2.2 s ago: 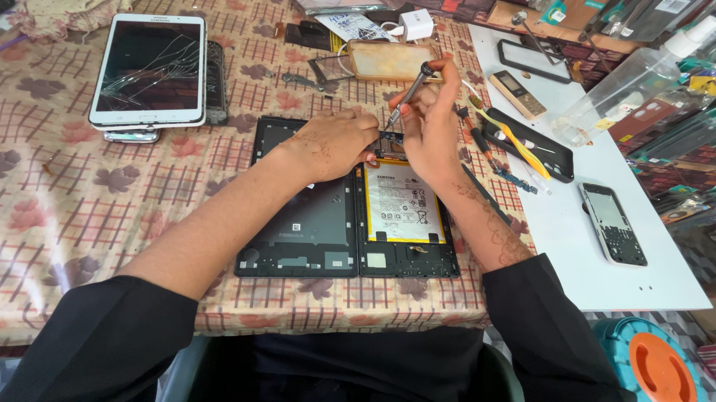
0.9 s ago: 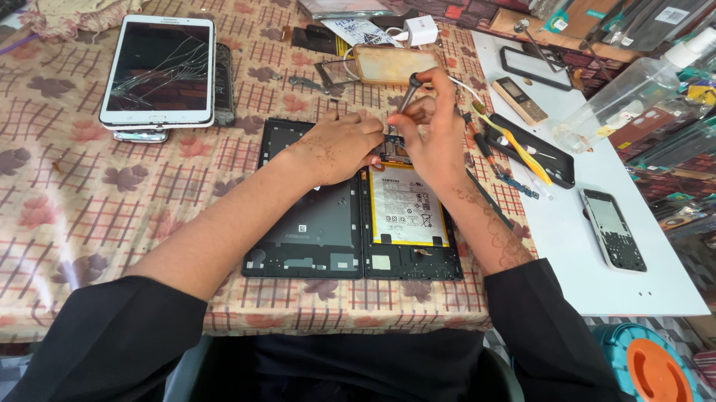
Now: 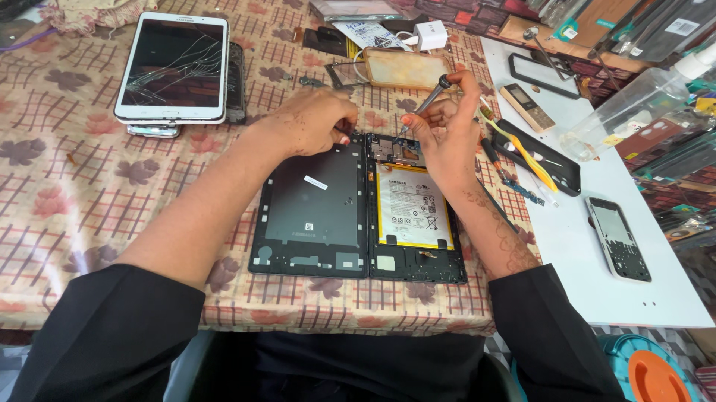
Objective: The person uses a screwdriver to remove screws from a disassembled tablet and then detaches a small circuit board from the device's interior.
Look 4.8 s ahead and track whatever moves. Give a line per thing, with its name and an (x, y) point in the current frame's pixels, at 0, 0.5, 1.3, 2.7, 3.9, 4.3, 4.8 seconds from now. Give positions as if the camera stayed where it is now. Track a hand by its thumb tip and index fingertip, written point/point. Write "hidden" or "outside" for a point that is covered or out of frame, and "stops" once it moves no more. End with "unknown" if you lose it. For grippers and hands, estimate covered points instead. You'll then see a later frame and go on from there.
silver precision screwdriver: (425, 105) (425, 105) (426, 102) (390, 133) (439, 113) stops
left hand: (345, 145)/(345, 128) (347, 145)/(351, 137) (348, 152)/(351, 145) (331, 137)/(334, 131) (350, 150)/(380, 151) (350, 149)/(375, 156) (355, 159)/(373, 161)
right hand: (408, 116)/(450, 76) (413, 114)/(451, 77) (412, 116)/(455, 74) (385, 144)/(411, 102) (431, 118)/(463, 73) (431, 121)/(458, 74) (437, 114)/(465, 74)

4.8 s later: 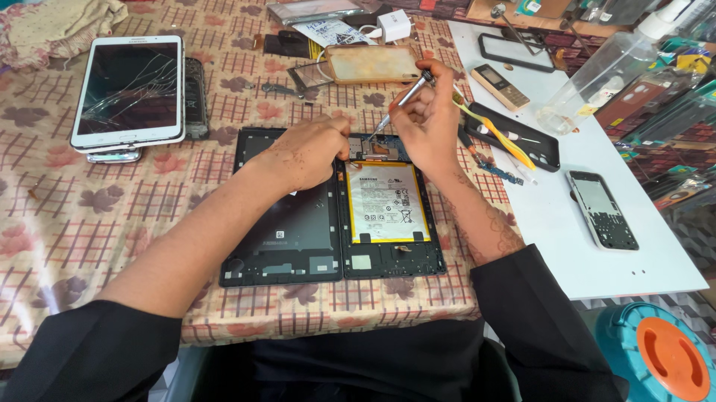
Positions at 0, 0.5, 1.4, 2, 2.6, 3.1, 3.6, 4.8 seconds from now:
silver precision screwdriver: (398, 105) (400, 107) (387, 116) (388, 111) (387, 111) (380, 108) (364, 111) (362, 112)
left hand: (323, 163)/(341, 162) (322, 161)/(342, 159) (316, 156)/(334, 160) (297, 133)/(307, 137) (316, 142)/(329, 143) (314, 145)/(324, 145) (312, 152)/(334, 157) (316, 150)/(340, 147)
right hand: (397, 108)/(418, 65) (397, 103)/(428, 63) (383, 114)/(405, 81) (380, 113)/(406, 74) (380, 114)/(406, 72) (372, 115)/(394, 62) (358, 123)/(377, 70) (367, 118)/(383, 69)

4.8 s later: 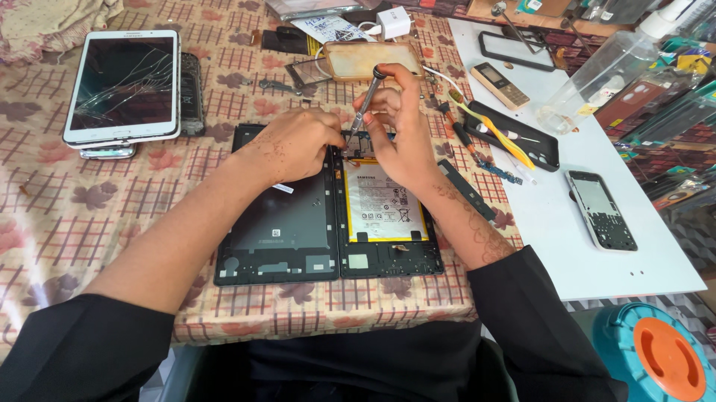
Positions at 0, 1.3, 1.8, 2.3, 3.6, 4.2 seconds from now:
silver precision screwdriver: (362, 109) (367, 103) (365, 102) (363, 109) (371, 106) (379, 107)
left hand: (316, 148)/(339, 146) (355, 197)/(345, 118) (356, 194)/(341, 122) (352, 199)/(332, 159) (305, 146)/(317, 139) (308, 145)/(316, 140)
right hand: (367, 116)/(384, 67) (364, 116)/(386, 69) (361, 117)/(385, 70) (361, 115)/(383, 70) (364, 113)/(392, 70) (371, 112)/(399, 69)

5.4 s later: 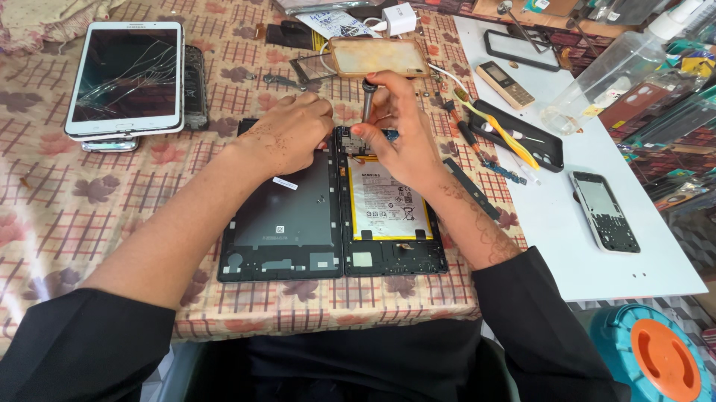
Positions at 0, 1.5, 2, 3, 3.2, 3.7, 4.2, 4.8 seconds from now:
silver precision screwdriver: (366, 113) (374, 114) (363, 121) (395, 105) (391, 107) (387, 110) stops
right hand: (358, 128)/(374, 78) (361, 125)/(392, 81) (354, 134)/(375, 95) (385, 108)/(410, 57) (382, 109)/(405, 58) (379, 112)/(400, 59) stops

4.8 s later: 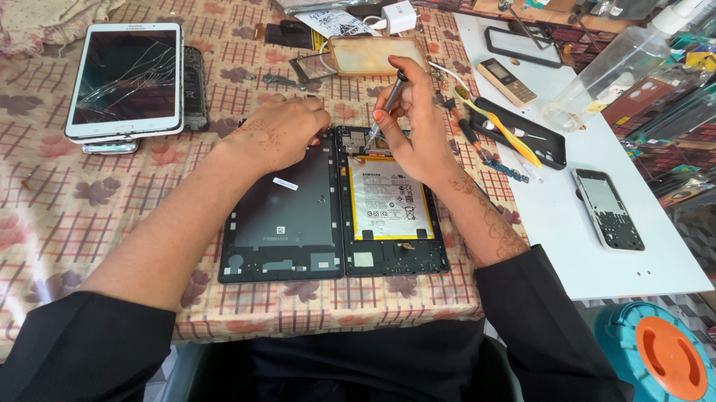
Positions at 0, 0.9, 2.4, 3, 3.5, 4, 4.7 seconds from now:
left hand: (304, 139)/(316, 134) (302, 139)/(316, 135) (317, 139)/(325, 126) (324, 151)/(347, 153) stops
right hand: (375, 112)/(395, 58) (376, 113)/(394, 58) (366, 119)/(392, 62) (370, 122)/(386, 63) (360, 134)/(385, 73) (363, 126)/(397, 67) (365, 135)/(395, 73)

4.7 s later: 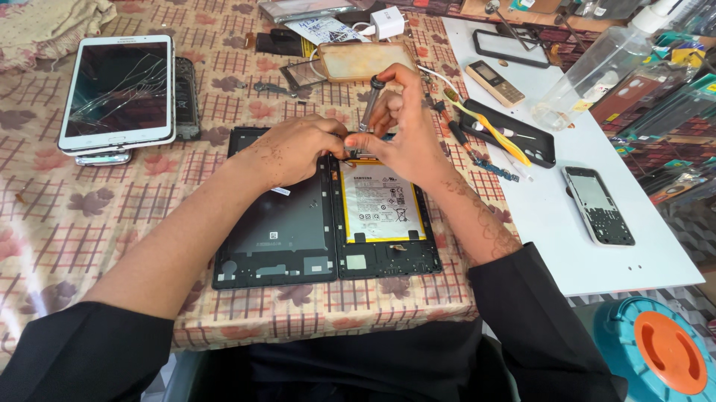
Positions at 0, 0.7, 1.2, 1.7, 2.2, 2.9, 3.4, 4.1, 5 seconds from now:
silver precision screwdriver: (367, 114) (368, 112) (363, 114) (363, 112) (363, 114) (367, 115) (367, 106) hidden (444, 161)
left hand: (319, 155)/(339, 158) (324, 156)/(339, 159) (323, 154)/(342, 158) (327, 156)/(341, 158) (337, 171)/(341, 161) (338, 171)/(336, 161) (344, 171)/(337, 163) (334, 156)/(335, 155) (346, 170)/(337, 168)
right hand: (356, 140)/(383, 78) (361, 124)/(387, 71) (358, 128)/(379, 79) (372, 124)/(375, 76) (354, 130)/(378, 78) (367, 122)/(383, 79) (360, 121)/(384, 63) (501, 97)/(518, 60) (496, 174)/(493, 154)

